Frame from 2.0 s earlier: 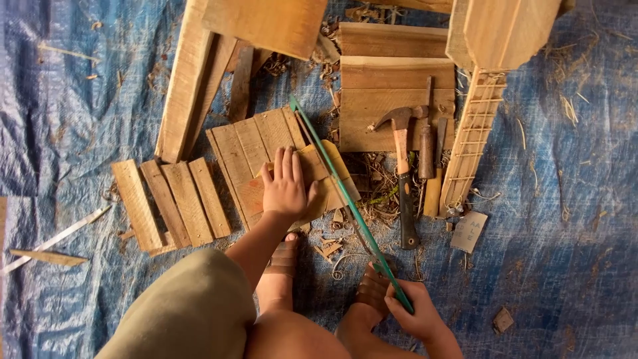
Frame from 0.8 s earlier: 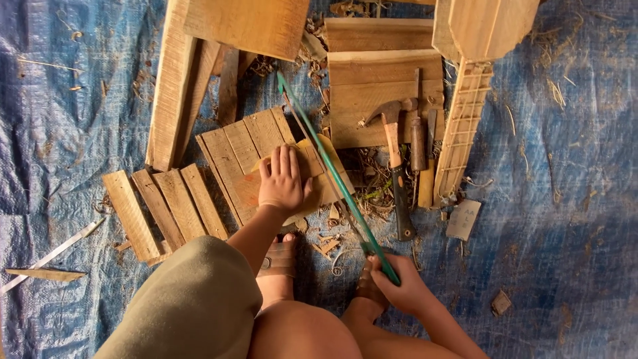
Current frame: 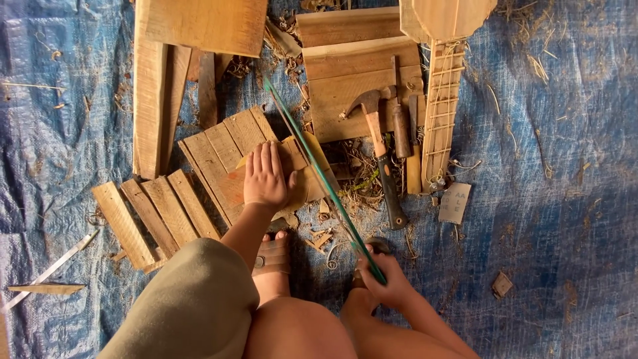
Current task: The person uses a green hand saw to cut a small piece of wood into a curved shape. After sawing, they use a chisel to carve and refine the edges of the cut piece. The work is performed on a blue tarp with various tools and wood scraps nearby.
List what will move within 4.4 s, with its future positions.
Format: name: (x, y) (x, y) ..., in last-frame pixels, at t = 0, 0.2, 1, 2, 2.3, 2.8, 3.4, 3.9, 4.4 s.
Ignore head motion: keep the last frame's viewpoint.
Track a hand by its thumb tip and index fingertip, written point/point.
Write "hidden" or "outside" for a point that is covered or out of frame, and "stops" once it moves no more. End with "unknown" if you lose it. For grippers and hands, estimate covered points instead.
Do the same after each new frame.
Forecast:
green hacksaw: (323, 181) (351, 216) (312, 167) (343, 217) (335, 195) (313, 177) (335, 203) (317, 183) (306, 169)
right hand: (361, 266)/(369, 284) (391, 308)/(399, 317) (348, 256)/(363, 271) (384, 308)/(391, 319) (380, 285)/(389, 295) (357, 266)/(360, 272) (381, 289)/(390, 299) (356, 266)/(360, 281) (342, 249)/(357, 257)

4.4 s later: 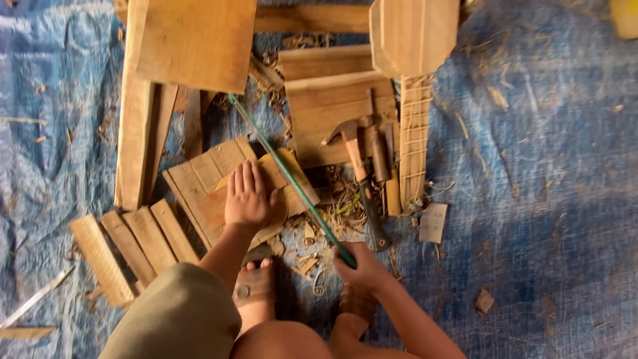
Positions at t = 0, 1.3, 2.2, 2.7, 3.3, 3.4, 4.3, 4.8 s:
green hacksaw: (293, 183) (308, 219) (305, 201) (295, 189) (316, 199) (318, 201) (310, 203) (334, 230)
right hand: (330, 260)/(344, 267) (348, 279)/(367, 279) (340, 278)/(349, 285) (332, 267)/(344, 276) (346, 281)/(351, 289) (346, 282)/(351, 290) (343, 281)/(352, 289) (369, 306)/(377, 314)

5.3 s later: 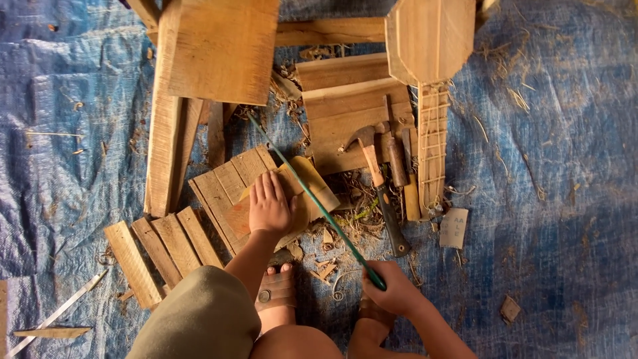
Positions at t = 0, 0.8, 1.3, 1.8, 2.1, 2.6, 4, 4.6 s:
green hacksaw: (315, 199) (326, 210) (345, 236) (334, 208) (318, 181) (307, 184) (339, 232) (321, 197)
right hand: (358, 282)/(366, 290) (364, 291)/(375, 302) (393, 318)/(403, 327) (380, 292)/(389, 307) (355, 266)/(365, 275) (345, 259)/(349, 267) (380, 316)/(388, 325) (364, 280)/(370, 292)

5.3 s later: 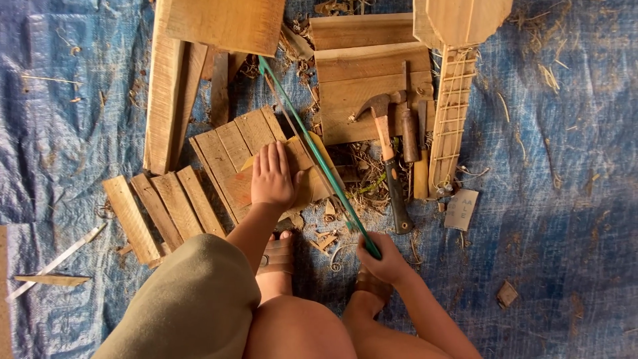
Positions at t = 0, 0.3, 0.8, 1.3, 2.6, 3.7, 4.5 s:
green hacksaw: (317, 160) (355, 219) (355, 213) (334, 187) (311, 160) (304, 147) (351, 207)
right hand: (353, 246)/(364, 257) (390, 306)/(400, 317) (405, 301)/(416, 311) (372, 275)/(380, 282) (343, 254)/(352, 256) (344, 231)/(357, 236) (388, 298)/(399, 305)

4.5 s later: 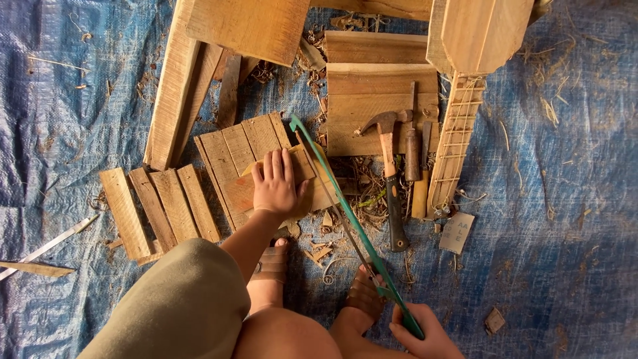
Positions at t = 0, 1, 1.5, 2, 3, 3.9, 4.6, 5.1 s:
green hacksaw: (355, 225) (344, 199) (345, 207) (344, 206) (331, 207) (343, 224) (345, 208) (316, 180)
small rectangular wood block with red stain: (273, 179) (270, 184) (218, 171) (191, 169) stops
rounded yellow wood piece: (302, 183) (300, 186) (288, 190) (293, 187) (290, 186) (286, 186) (285, 184) (289, 180)
left hand: (309, 180)/(286, 151) (313, 184)/(284, 152) (249, 159)/(217, 136) (301, 176)/(276, 150) (294, 175)/(271, 150) (295, 176)/(272, 150) stops
right hand: (386, 322)/(397, 330) (381, 285)/(398, 297) (378, 295)/(387, 307) (375, 297)/(385, 311) (354, 295)/(363, 309) (367, 315)/(377, 327) (378, 295)/(394, 306) (344, 276)/(354, 283)

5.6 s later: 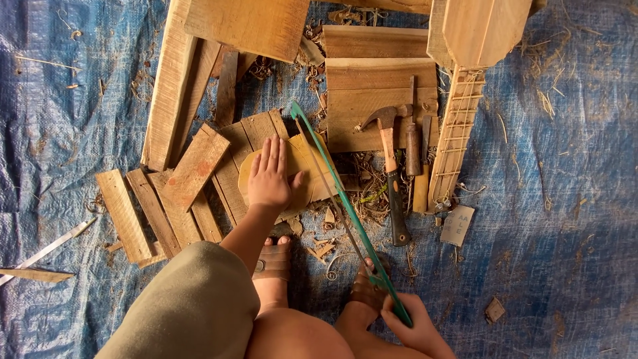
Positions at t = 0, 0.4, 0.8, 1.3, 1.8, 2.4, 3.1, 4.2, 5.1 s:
green hacksaw: (347, 211) (335, 179) (324, 157) (319, 152) (320, 149) (312, 147) (335, 148) (320, 155) (322, 157)
left hand: (304, 170)/(281, 140) (304, 174)/(287, 142) (302, 176)/(286, 142) (304, 178)/(289, 142) (307, 176)/(290, 141) (312, 183)/(287, 152) (319, 198)/(291, 156) (313, 208)/(288, 163) (311, 210)/(290, 153)
right hand: (378, 306)/(388, 318) (366, 271)/(362, 281) (348, 242)/(354, 252) (345, 236)/(349, 246) (344, 235)/(347, 246) (338, 233)/(343, 243) (353, 230)/(355, 239) (350, 239)/(355, 250) (347, 246)/(350, 256)

